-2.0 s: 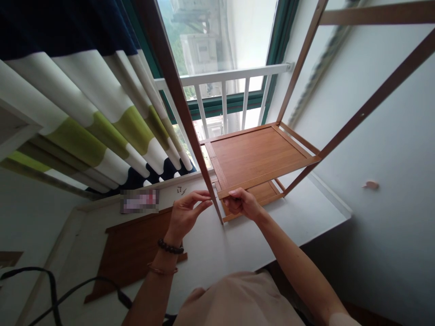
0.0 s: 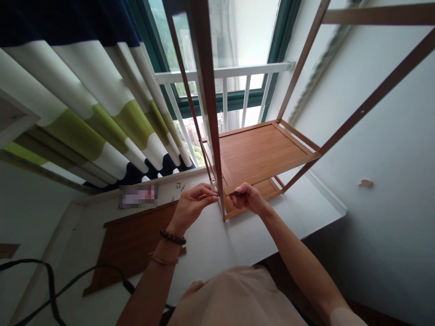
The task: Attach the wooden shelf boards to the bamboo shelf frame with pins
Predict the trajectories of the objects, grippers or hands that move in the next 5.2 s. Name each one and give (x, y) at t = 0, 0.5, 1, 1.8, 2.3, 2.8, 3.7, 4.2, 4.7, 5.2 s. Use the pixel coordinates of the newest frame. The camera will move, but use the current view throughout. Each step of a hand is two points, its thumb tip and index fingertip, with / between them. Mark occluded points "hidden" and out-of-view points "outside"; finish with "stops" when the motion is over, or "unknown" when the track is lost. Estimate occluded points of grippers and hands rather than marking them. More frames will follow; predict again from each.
bamboo side frame: (203, 107) (206, 108) (199, 105) (201, 101) (198, 96) (200, 95) (198, 96) (187, 99) (193, 98) (196, 99)
left hand: (217, 200)/(215, 198) (218, 199)/(217, 195) (217, 194)/(219, 190) (216, 196)/(214, 193) (215, 199)/(216, 194) (215, 199)/(215, 197) (216, 198)/(216, 196) (216, 199)/(215, 194) (218, 197)/(220, 186) (219, 197)/(223, 189)

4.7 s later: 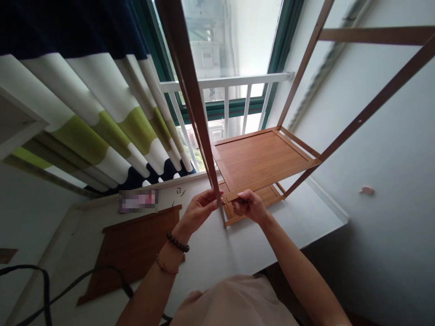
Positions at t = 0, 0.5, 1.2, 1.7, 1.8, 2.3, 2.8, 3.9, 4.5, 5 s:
bamboo side frame: (196, 110) (199, 111) (206, 106) (202, 100) (202, 99) (204, 98) (205, 98) (205, 89) stops
small metal hex key: hidden hidden hidden hidden hidden hidden hidden hidden (221, 227) (216, 219)
left hand: (218, 203)/(220, 193) (219, 204)/(223, 195) (221, 203)/(227, 196) (222, 203)/(227, 196) (221, 203)/(226, 196) (222, 202)/(227, 196) (221, 204)/(226, 196) (192, 155)/(191, 151) (220, 229)/(224, 226) (204, 206)/(210, 208)
right hand: (239, 194)/(238, 207) (239, 194)/(238, 207) (239, 194)/(240, 208) (239, 194)/(242, 208) (239, 194)/(242, 208) (240, 193)/(242, 208) (241, 191)/(241, 208) (248, 181)/(248, 192) (220, 239)/(224, 239) (223, 222)/(226, 225)

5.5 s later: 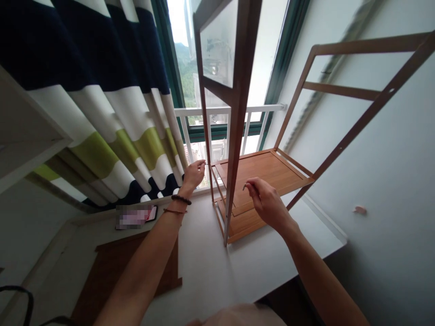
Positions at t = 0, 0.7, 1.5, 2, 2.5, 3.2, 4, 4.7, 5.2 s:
small dark screw pin: (206, 164) (209, 166) (203, 173) (221, 178) (245, 186) stops
small metal hex key: (245, 186) hidden hidden hidden hidden (235, 221) (219, 225) (219, 218) (222, 220)
left hand: (206, 165)/(207, 161) (208, 164)/(208, 165) (200, 172)/(201, 173) (236, 173)/(239, 172) (231, 172)/(234, 169) (231, 233)/(234, 221) (211, 230)/(214, 222) (212, 226)/(212, 219) (218, 227)/(219, 219)
right hand: (249, 187)/(246, 191) (242, 212)/(233, 200) (240, 210)/(233, 202) (241, 209)/(235, 203) (240, 223)/(240, 201) (240, 226)/(237, 223) (254, 222)/(254, 221) (235, 218)/(233, 219) (234, 216)/(232, 214)

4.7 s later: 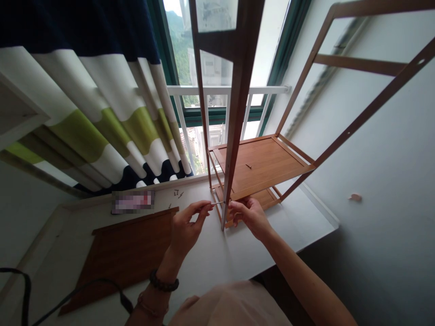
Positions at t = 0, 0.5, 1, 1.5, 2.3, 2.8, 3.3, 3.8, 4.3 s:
bamboo side frame: (228, 109) (228, 109) (224, 107) (230, 108) (231, 108) (231, 108) (235, 108) (221, 108) (184, 116)
small metal hex key: (216, 204) (220, 205) (219, 204) (220, 204) (221, 206) (222, 207) (221, 207) (216, 208) (216, 213)
left hand: (209, 211)/(209, 204) (215, 212)/(217, 205) (215, 211)/(217, 204) (215, 212)/(218, 206) (215, 214)/(219, 209) (215, 215)/(219, 210) (215, 215)/(220, 207) (210, 214)/(214, 211) (210, 214)/(213, 214)

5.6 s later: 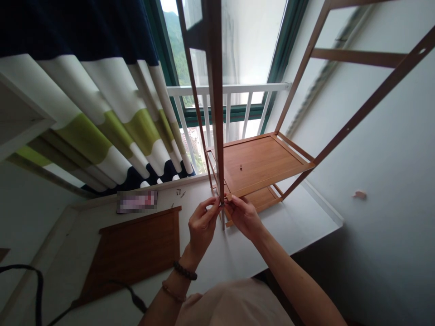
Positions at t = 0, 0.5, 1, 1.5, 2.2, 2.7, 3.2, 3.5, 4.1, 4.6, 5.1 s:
bamboo side frame: (211, 109) (214, 108) (221, 108) (216, 107) (221, 108) (216, 107) (217, 109) (217, 109) (210, 110) (218, 110) (221, 111)
small metal hex key: (220, 204) (218, 203) (217, 202) (217, 204) (217, 205) (213, 202) (210, 200) (208, 197) (214, 194) stops
left hand: (219, 211)/(222, 201) (217, 207)/(218, 197) (216, 209)/(219, 201) (218, 210)/(217, 199) (216, 211)/(216, 202) (213, 208)/(213, 198) (206, 205)/(205, 200) (205, 204)/(209, 197) (215, 202)/(216, 191) (215, 200)/(216, 190) (218, 200)/(219, 190)

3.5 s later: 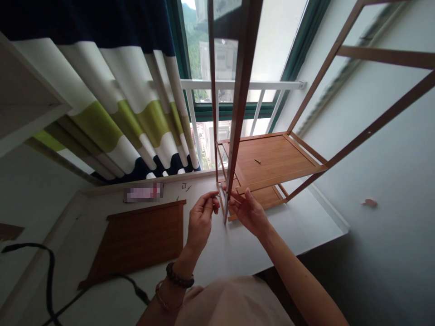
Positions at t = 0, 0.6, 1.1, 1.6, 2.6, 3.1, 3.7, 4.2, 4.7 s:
bamboo side frame: (232, 103) (227, 104) (235, 105) (238, 105) (242, 107) (241, 107) (238, 108) (239, 108) (242, 108)
small metal hex key: (217, 192) (224, 190) (224, 190) (226, 190) stops
left hand: (214, 200)/(217, 193) (225, 198)/(226, 187) (225, 196)/(226, 186) (227, 196)/(228, 187) (228, 197)/(229, 187) (227, 197)/(228, 187) (223, 197)/(226, 188) (228, 198)/(229, 187) (227, 200)/(229, 187)

